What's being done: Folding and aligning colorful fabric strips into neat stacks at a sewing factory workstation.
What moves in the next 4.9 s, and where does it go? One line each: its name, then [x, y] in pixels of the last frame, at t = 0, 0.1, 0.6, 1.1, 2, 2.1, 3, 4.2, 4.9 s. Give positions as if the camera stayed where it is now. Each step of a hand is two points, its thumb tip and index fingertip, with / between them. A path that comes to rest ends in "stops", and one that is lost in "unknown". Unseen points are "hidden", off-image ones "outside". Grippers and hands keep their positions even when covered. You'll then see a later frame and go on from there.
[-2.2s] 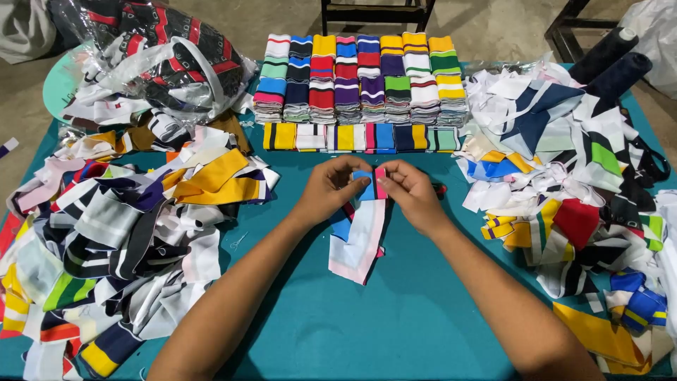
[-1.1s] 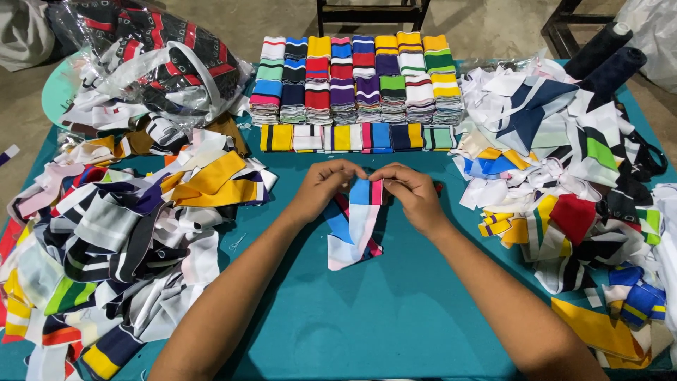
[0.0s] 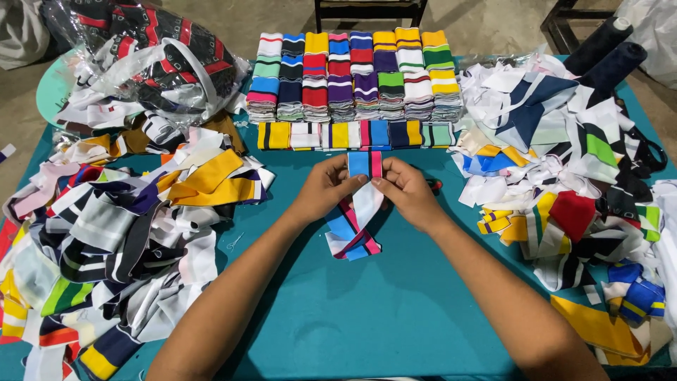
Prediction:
blue and pink striped fabric strip: [363, 201] [363, 201] [362, 210] [369, 201] [403, 215] [398, 220] [397, 226] [386, 234] [382, 233]
left hand: [364, 178]/[366, 173] [366, 178]/[369, 172] [350, 168]/[366, 169] [369, 180]/[370, 151] [372, 168]/[375, 146] [368, 172]/[372, 152] [354, 177]/[365, 178] [361, 166]/[369, 165] [368, 174]/[366, 169]
right hand: [372, 177]/[367, 174] [372, 176]/[366, 171] [388, 174]/[373, 172] [379, 168]/[376, 158] [398, 149]/[404, 144] [375, 169]/[376, 162] [384, 176]/[371, 171] [365, 175]/[357, 154] [366, 183]/[363, 169]

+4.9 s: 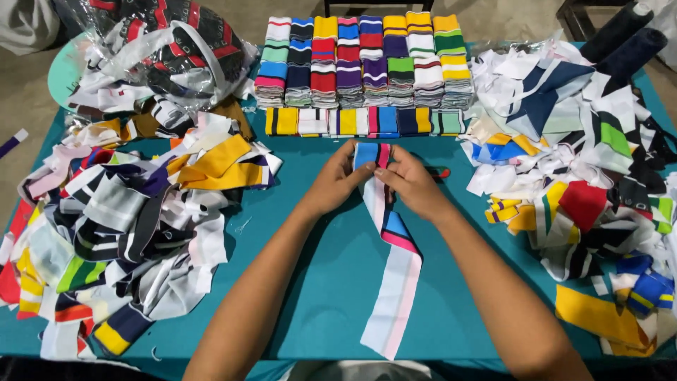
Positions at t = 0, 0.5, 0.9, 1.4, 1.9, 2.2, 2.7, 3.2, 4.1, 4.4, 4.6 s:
blue and pink striped fabric strip: [389, 222] [390, 223] [393, 223] [384, 218] [386, 216] [389, 214] [389, 219] [383, 217] [376, 217] stops
left hand: [376, 162]/[374, 158] [358, 159]/[375, 159] [374, 160]/[375, 149] [368, 153]/[372, 152] [373, 155]/[378, 152] [363, 158]/[376, 155] [374, 163]/[374, 149] [366, 152]/[367, 157] [359, 148]/[360, 158] [357, 146]/[360, 164] [366, 148]/[366, 160]
right hand: [374, 172]/[370, 158] [391, 166]/[381, 159] [380, 159]/[374, 152] [376, 164]/[366, 152] [377, 160]/[369, 142] [385, 162]/[375, 152] [381, 166]/[379, 146] [368, 177]/[363, 167] [374, 175]/[365, 162] [372, 165]/[362, 161] [371, 164]/[365, 162]

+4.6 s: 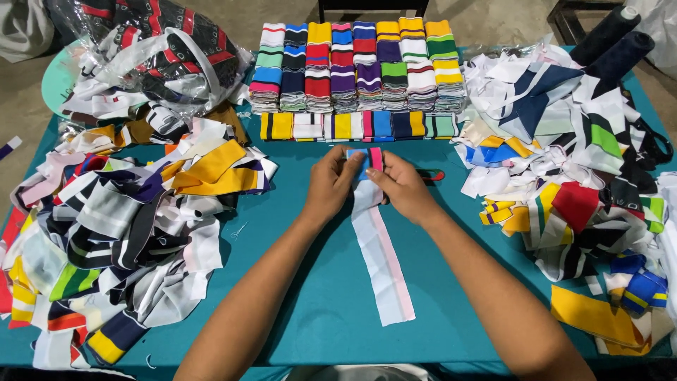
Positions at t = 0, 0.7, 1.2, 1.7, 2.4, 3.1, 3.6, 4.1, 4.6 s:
left hand: [359, 152]/[360, 164] [359, 153]/[359, 163] [363, 160]/[365, 159] [353, 165]/[368, 160] [361, 157]/[366, 156] [364, 163]/[364, 158] [353, 168]/[367, 164] [365, 164]/[366, 155] [366, 161]/[367, 162]
right hand: [365, 167]/[358, 166] [360, 178]/[356, 166] [368, 169]/[362, 165] [386, 169]/[372, 159] [376, 161]/[370, 156] [369, 164]/[362, 159] [388, 169]/[378, 159] [377, 165]/[368, 164] [379, 159]/[372, 168]

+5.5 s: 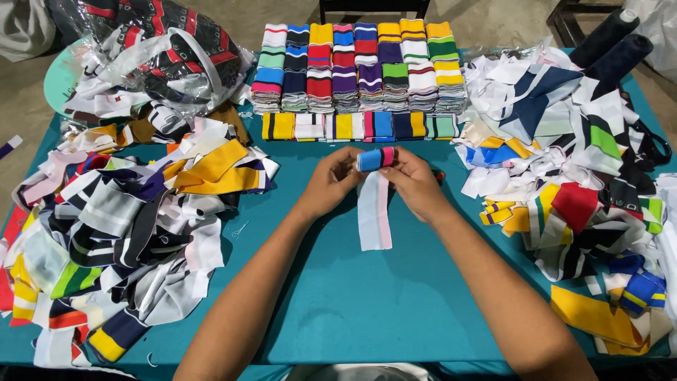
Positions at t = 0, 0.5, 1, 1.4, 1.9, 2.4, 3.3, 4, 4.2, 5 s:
blue and pink striped fabric strip: [373, 190] [371, 193] [372, 184] [370, 181] [371, 173] [370, 176] [372, 169] [369, 170] [368, 169] [440, 118]
right hand: [379, 168]/[372, 155] [380, 168]/[369, 161] [376, 166]/[372, 164] [372, 166]/[365, 154] [376, 166]/[372, 156] [384, 165]/[373, 151] [389, 166]/[380, 160] [377, 168]/[371, 167] [377, 168]/[371, 168] [454, 118]/[456, 117]

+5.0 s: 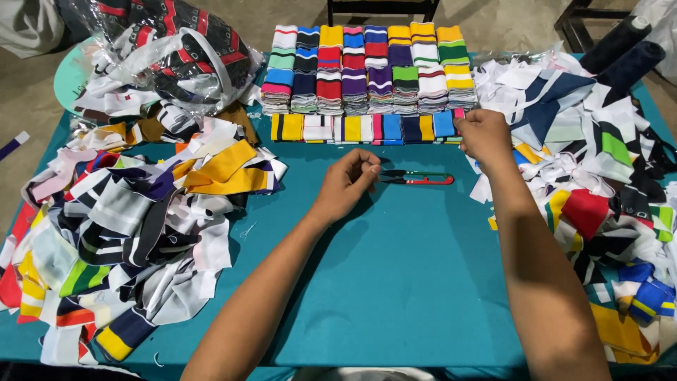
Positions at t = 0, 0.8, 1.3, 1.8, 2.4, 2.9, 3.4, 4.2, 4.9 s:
mustard yellow fabric strip: [223, 169] [223, 169] [223, 169] [223, 169] [232, 155] [266, 169] [245, 142] [283, 192] [283, 192]
black fabric piece with white lines: [123, 231] [123, 231] [123, 231] [123, 231] [178, 195] [133, 223] stops
left hand: [377, 166]/[380, 165] [378, 170]/[382, 166] [377, 168]/[380, 167] [204, 167]/[198, 152] [206, 134]/[209, 118] [274, 197]/[265, 170] [238, 153]/[238, 138] [218, 173]/[211, 132] [253, 140]/[258, 140]
right hand: [462, 123]/[463, 121] [450, 132]/[442, 123] [450, 135]/[437, 126] [420, 135]/[413, 133] [415, 141]/[411, 134] [414, 139]/[410, 139] [414, 139]/[410, 138] [415, 142]/[410, 135] [400, 140]/[400, 131]

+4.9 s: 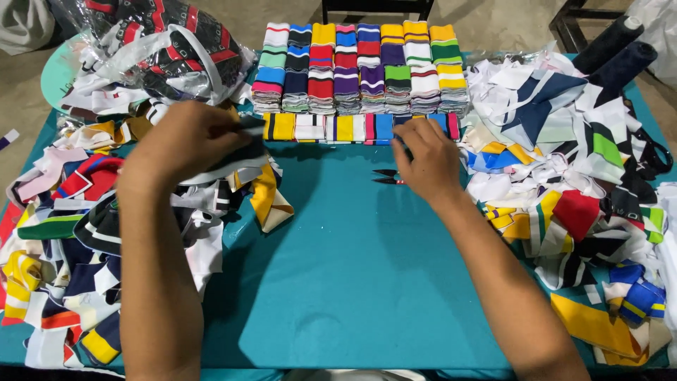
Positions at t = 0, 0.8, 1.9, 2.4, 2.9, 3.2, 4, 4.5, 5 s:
dark green and white striped fabric strip: [235, 157] [365, 155] [551, 70] [543, 72] stops
navy and pale blue fabric piece: [544, 104] [544, 104] [544, 104] [545, 111] [497, 172] [406, 206] [604, 88] [572, 99] hidden
white fabric strip with blue and navy end: hidden [210, 133] [229, 145] [234, 142] [218, 147] [218, 147] [235, 146] [229, 141] [287, 151]
left hand: [243, 138]/[248, 139] [272, 190]/[278, 175] [235, 194]/[210, 169] [230, 150]/[207, 132] [343, 186]/[346, 137] [391, 211]/[409, 185] [239, 164]/[223, 141] [227, 173]/[222, 166] [266, 156]/[273, 141]
right hand: [393, 139]/[393, 130] [454, 122]/[444, 111] [562, 80]/[603, 60] [546, 110]/[543, 104] [597, 98]/[574, 85] [437, 156]/[421, 160] outside [591, 71]/[600, 62] [537, 79]/[537, 58]

